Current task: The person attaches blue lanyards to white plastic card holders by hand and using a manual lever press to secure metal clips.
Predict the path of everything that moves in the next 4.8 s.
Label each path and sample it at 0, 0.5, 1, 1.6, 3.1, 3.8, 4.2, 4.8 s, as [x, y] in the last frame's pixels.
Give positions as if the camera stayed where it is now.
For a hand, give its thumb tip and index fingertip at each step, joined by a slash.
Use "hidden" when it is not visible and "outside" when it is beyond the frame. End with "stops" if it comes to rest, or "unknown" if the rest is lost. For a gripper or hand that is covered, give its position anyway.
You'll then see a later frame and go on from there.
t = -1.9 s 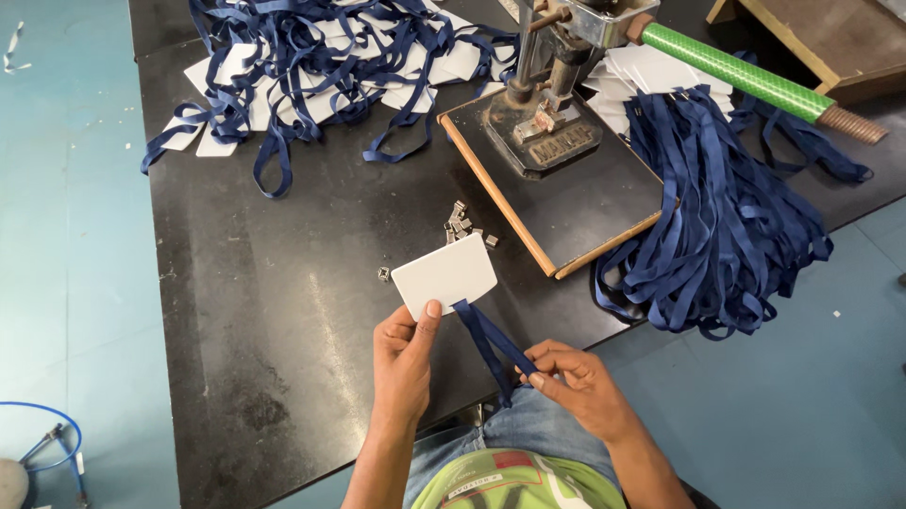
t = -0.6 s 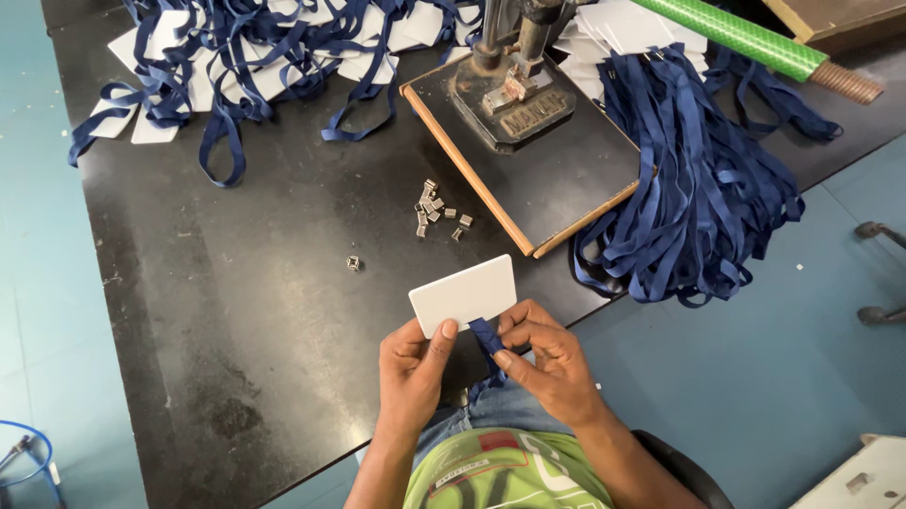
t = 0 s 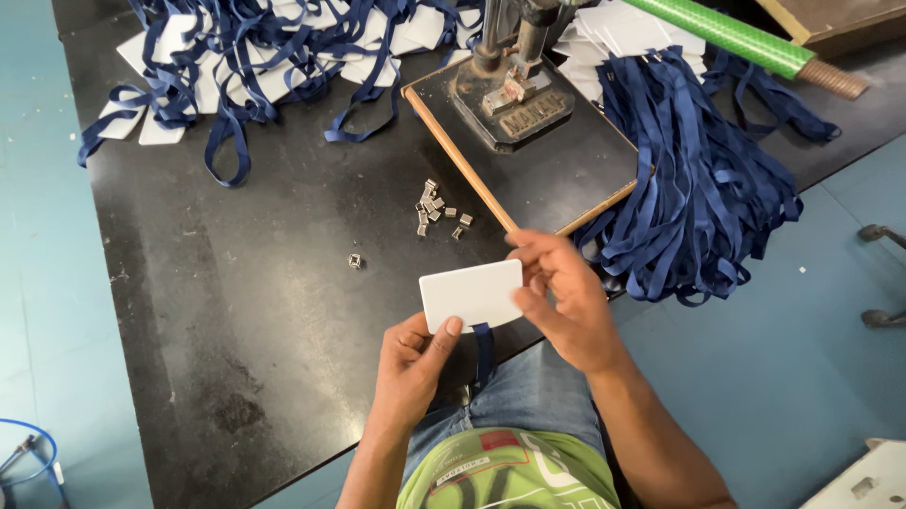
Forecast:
white card holder with blue lanyard: [473, 300] [466, 293] [462, 291] [454, 283] [434, 303] [431, 307] [426, 306] [436, 311]
small metal crimp clip: hidden hidden hidden hidden hidden [411, 272] [446, 313] hidden
left hand: [453, 321]/[470, 315] [470, 328]/[486, 329] [457, 339]/[469, 339] [439, 346]/[458, 324] [426, 338]/[434, 343] [424, 338]/[432, 343] [429, 343]/[436, 347] [426, 349]/[434, 352]
right hand: [525, 295]/[521, 247] [492, 279]/[490, 261] [490, 280]/[490, 260] [482, 270]/[483, 257] [424, 243]/[426, 232] [412, 280]/[409, 264] [448, 320]/[438, 306] [564, 355]/[540, 341]

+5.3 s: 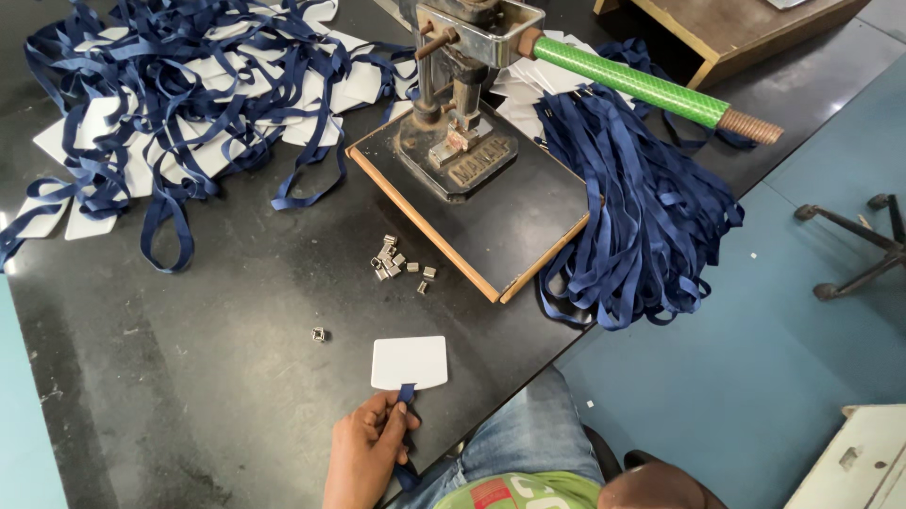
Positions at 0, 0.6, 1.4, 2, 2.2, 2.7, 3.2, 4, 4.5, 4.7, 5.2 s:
white card holder with blue lanyard: [409, 365] [415, 367] [405, 383] [426, 407] [424, 405] [415, 395] [418, 400] [412, 392] stops
small metal crimp clip: hidden hidden [419, 357] [370, 361] stops
left hand: [402, 409]/[412, 406] [406, 410]/[414, 406] [397, 422]/[406, 424] [403, 453]/[397, 466] [398, 450]/[405, 442] [382, 440]/[394, 438] [381, 440]/[376, 407] [389, 437]/[379, 413] [390, 446]/[383, 446] stops
right hand: [557, 431]/[533, 416] [555, 411]/[536, 399] [430, 364]/[422, 343] [393, 366]/[376, 342] [407, 372]/[391, 350] [412, 441]/[397, 419] [406, 437]/[392, 413] [404, 442]/[404, 433] [401, 443]/[390, 425] stops

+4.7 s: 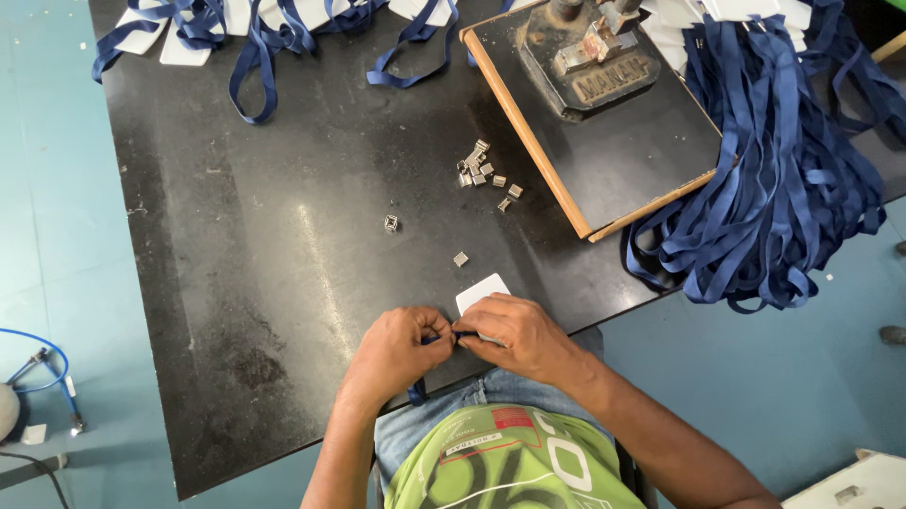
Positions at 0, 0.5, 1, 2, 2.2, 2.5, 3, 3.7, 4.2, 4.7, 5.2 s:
white card holder with blue lanyard: [481, 300] [481, 300] [482, 297] [484, 297] [486, 296] [495, 278] [492, 252] [497, 252] stops
left hand: [451, 343]/[442, 342] [451, 338]/[445, 341] [447, 337]/[447, 341] [452, 337]/[450, 341] [455, 336]/[449, 334] [463, 322]/[459, 304] [453, 258]/[450, 256] [451, 258]/[442, 246] [456, 253]/[450, 249] [457, 250]/[446, 248] [453, 259]/[446, 249]
right hand: [463, 344]/[458, 327] [461, 344]/[459, 327] [460, 346]/[458, 325] [463, 342]/[465, 330] [464, 338]/[466, 326] [476, 310]/[476, 299] [466, 255]/[465, 246] [474, 255]/[471, 240] [477, 255]/[479, 241] [470, 261]/[465, 242] [479, 269]/[468, 237]

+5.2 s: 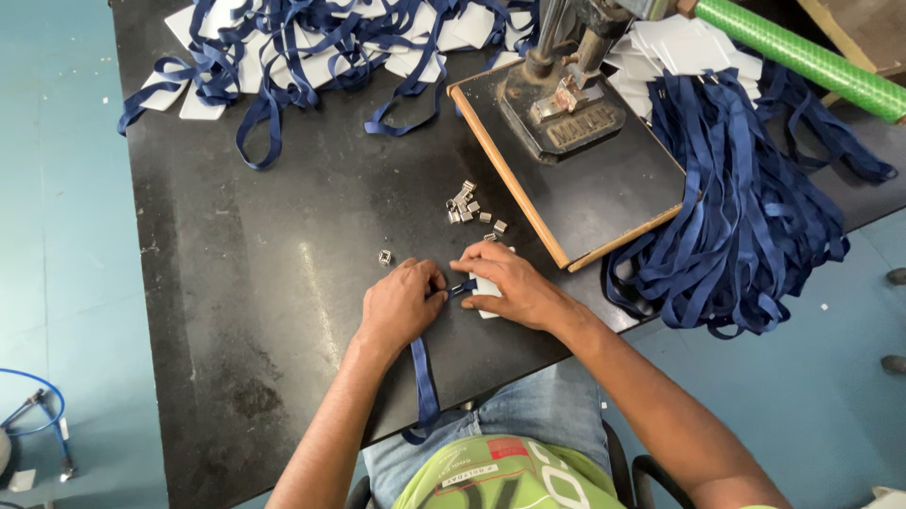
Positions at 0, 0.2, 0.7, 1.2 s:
white card holder with blue lanyard: [486, 287] [486, 290] [492, 316] [613, 183]
small metal crimp clip: [457, 290] [469, 292] [507, 301] [590, 175]
left hand: [442, 297]/[435, 288] [455, 305]/[447, 289] [490, 312]/[495, 311] [563, 199]/[562, 199]
right hand: [465, 305]/[455, 275] [468, 306]/[461, 286] [518, 306]/[515, 242] [615, 186]/[634, 136]

